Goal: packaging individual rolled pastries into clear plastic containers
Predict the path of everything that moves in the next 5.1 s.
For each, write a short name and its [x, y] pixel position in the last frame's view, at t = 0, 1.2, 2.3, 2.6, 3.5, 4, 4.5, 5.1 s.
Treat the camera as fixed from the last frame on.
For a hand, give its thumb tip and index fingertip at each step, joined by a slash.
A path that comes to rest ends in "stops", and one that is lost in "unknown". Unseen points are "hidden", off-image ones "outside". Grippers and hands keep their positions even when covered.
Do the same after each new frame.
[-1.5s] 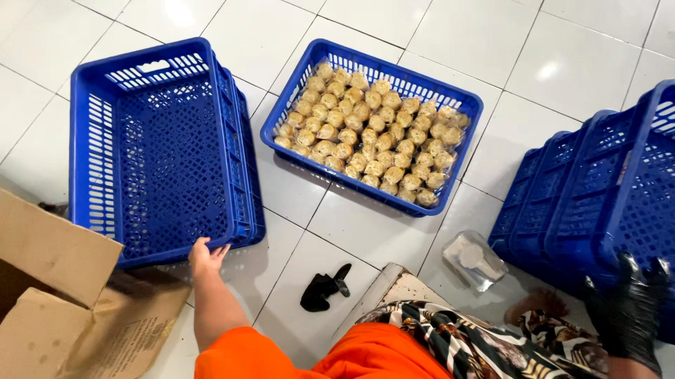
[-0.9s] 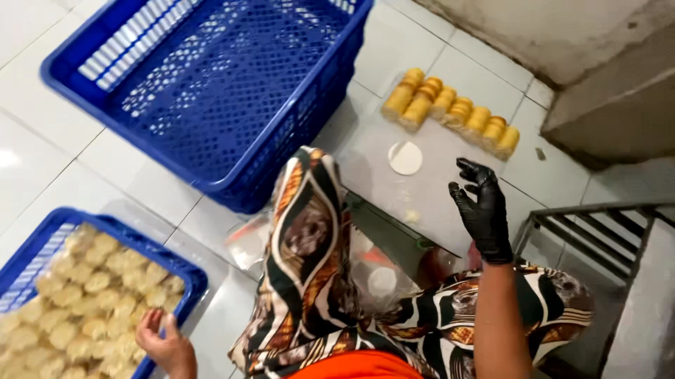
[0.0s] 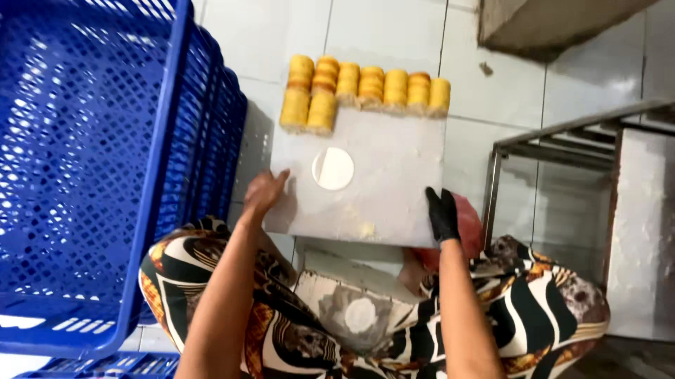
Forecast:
yellow rolled pastry: [322, 113] [322, 113] [321, 119] [376, 164] [377, 200] [376, 205] [393, 215] [382, 211]
clear plastic pastry bag: hidden hidden [230, 113] [245, 116] [287, 160] [331, 204] [351, 192] [344, 185]
round white paper liner: hidden [332, 177] [366, 201] [366, 201] [376, 221] hidden hidden hidden
left hand: [288, 170]/[273, 180] [353, 295]/[353, 300] [249, 132]/[235, 139] [267, 124]/[251, 132] [305, 168]/[293, 170] [346, 202]/[336, 191] [352, 198]/[362, 189] [342, 188]/[347, 188]
right hand: [422, 180]/[438, 183] [343, 173]/[353, 166] [309, 116]/[329, 115] [363, 157]/[380, 153] [361, 205]/[389, 196] [371, 217]/[383, 185] [379, 219]/[376, 204] [367, 225]/[378, 197]

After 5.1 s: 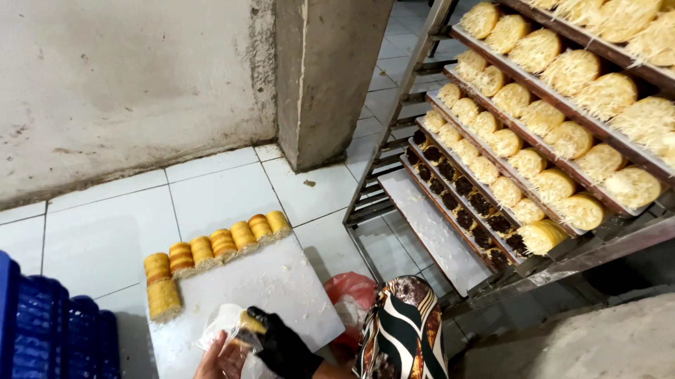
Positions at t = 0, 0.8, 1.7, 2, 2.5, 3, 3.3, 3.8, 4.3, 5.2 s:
yellow rolled pastry: [252, 324] [253, 301] [271, 337] [266, 336] [261, 328] [252, 344] [252, 342] [245, 342] [251, 345] [248, 355]
clear plastic pastry bag: [227, 328] [219, 320] [210, 328] [211, 323] [235, 336] [243, 339] [228, 350] [228, 347] [222, 346] [230, 351]
round white paper liner: hidden [210, 305] [231, 344] [229, 345] [222, 338] [217, 352] [214, 354] [210, 349] hidden hidden
left hand: [224, 332]/[232, 329] [220, 321]/[224, 325] [204, 316]/[200, 323] [210, 312]/[209, 319] [227, 326]/[227, 329] [234, 334]/[238, 335] [218, 338]/[222, 342] [224, 341]/[229, 346] [238, 334]/[235, 331] [242, 344]/[250, 335]
right hand: [251, 346]/[246, 316] [250, 316]/[251, 287] [277, 358]/[278, 319] [275, 354]/[267, 324] [270, 343]/[266, 320] [264, 358]/[255, 342] [267, 353]/[258, 336] [258, 353]/[245, 346] [256, 358]/[238, 353] [275, 358]/[248, 350]

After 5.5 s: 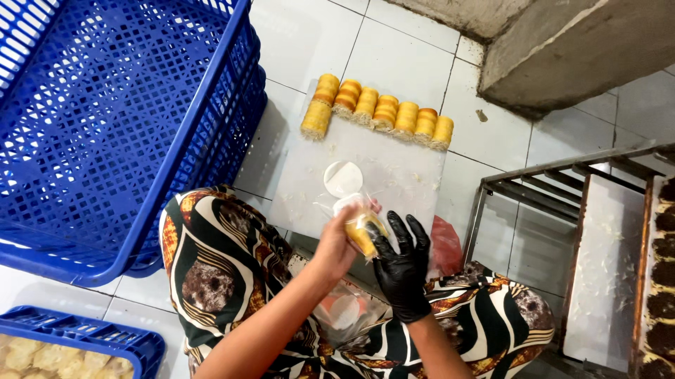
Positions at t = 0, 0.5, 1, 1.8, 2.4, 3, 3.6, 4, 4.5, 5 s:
yellow rolled pastry: [364, 232] [348, 216] [89, 172] [117, 240] stops
yellow rolled pastry: [316, 119] [316, 119] [316, 119] [316, 119] [316, 119] [317, 123] [386, 185] [384, 202] [395, 205] [384, 203]
clear plastic pastry bag: [355, 219] [338, 201] [86, 168] [116, 240] stops
clear plastic pastry bag: hidden hidden hidden hidden hidden [319, 245] [289, 178] [322, 175] [326, 177] [330, 178]
round white paper liner: hidden hidden hidden [339, 179] [376, 185] [383, 206] [383, 206] [383, 206] [383, 206] [381, 197]
left hand: [358, 205]/[367, 202] [343, 252]/[328, 182] [105, 186]/[72, 167] [273, 265]/[273, 243] [347, 296]/[353, 300] [313, 239]/[321, 231] [293, 194]/[284, 187] [307, 197]/[299, 191] [306, 201]/[302, 198] [314, 202]/[308, 197]
right hand: [377, 256]/[369, 230] [365, 235]/[362, 206] [347, 209]/[343, 175] [356, 192]/[362, 176] [383, 186]/[385, 186] [315, 135]/[339, 133] [373, 193]/[397, 182] [371, 214]/[406, 195] [385, 198]/[404, 198] [371, 204]/[408, 195]

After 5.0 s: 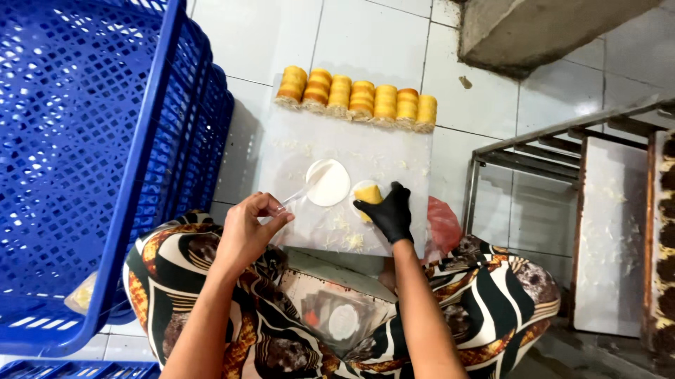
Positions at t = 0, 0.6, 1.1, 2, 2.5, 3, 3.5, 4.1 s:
yellow rolled pastry: [368, 199] [371, 195] [373, 216] [406, 247] [385, 233] [375, 246] [379, 251] [378, 259]
clear plastic pastry bag: [303, 189] [318, 205] [364, 216] [331, 212] [337, 206] [337, 217] [351, 217] [354, 225]
round white paper liner: [363, 196] [364, 194] [372, 205] [397, 242] [375, 230] [367, 249] [371, 256] [372, 265]
left hand: [289, 218]/[282, 214] [324, 230]/[316, 226] [357, 224]/[351, 224] [316, 204]/[312, 201] [329, 196]/[329, 197] [328, 210]/[331, 208] [333, 210]/[341, 204] [340, 212]/[348, 213]
right hand: [356, 202]/[393, 184] [365, 200]/[382, 179] [371, 216]/[390, 189] [402, 256]/[404, 239] [402, 251]/[387, 232] [387, 260]/[375, 248] [386, 259]/[381, 243] [395, 270]/[382, 254]

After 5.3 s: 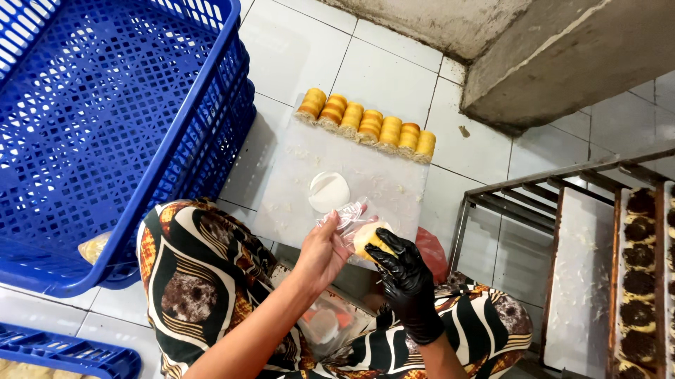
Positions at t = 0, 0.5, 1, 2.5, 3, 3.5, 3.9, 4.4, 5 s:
yellow rolled pastry: [372, 241] [369, 250] [366, 252] [335, 230] [56, 194] [63, 209] [69, 220] [76, 234] [76, 234]
clear plastic pastry bag: [352, 221] [347, 224] [351, 221] [326, 231] [55, 192] [79, 221] [94, 240] [71, 234] [71, 234]
left hand: [334, 212]/[355, 206] [333, 214]/[347, 206] [363, 228]/[351, 217] [327, 247]/[329, 195] [86, 204]/[48, 184] [92, 225]/[95, 221] [94, 259]/[114, 251] [323, 316]/[331, 295] [331, 308]/[336, 313]
right hand: [389, 261]/[370, 245] [379, 263]/[365, 248] [366, 268]/[370, 237] unknown

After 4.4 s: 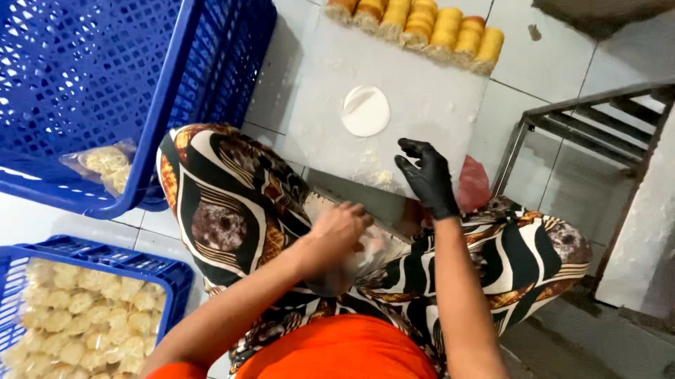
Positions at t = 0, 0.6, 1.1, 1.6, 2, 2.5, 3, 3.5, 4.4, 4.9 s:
yellow rolled pastry: [488, 49] [488, 49] [488, 49] [486, 44] [453, 89] [440, 81] [457, 116] [429, 92] [408, 132] [409, 131]
round white paper liner: hidden [367, 109] [404, 141] stops
left hand: [356, 243]/[365, 222] [364, 234]/[370, 240] [345, 233]/[357, 238] [354, 242]/[356, 242] [347, 240]/[348, 249] [357, 241]/[354, 247] [360, 250]/[359, 253] [368, 253]/[355, 255] [359, 242]/[352, 245] [355, 234]/[353, 246]
right hand: [393, 154]/[399, 138] [387, 108]/[395, 102] [436, 115]/[436, 111] [470, 46]/[485, 54] [453, 91]/[456, 89] [433, 88]/[465, 61] [450, 123]/[472, 98] [405, 93]/[407, 82] [395, 145]/[429, 108] [394, 140]/[419, 138]

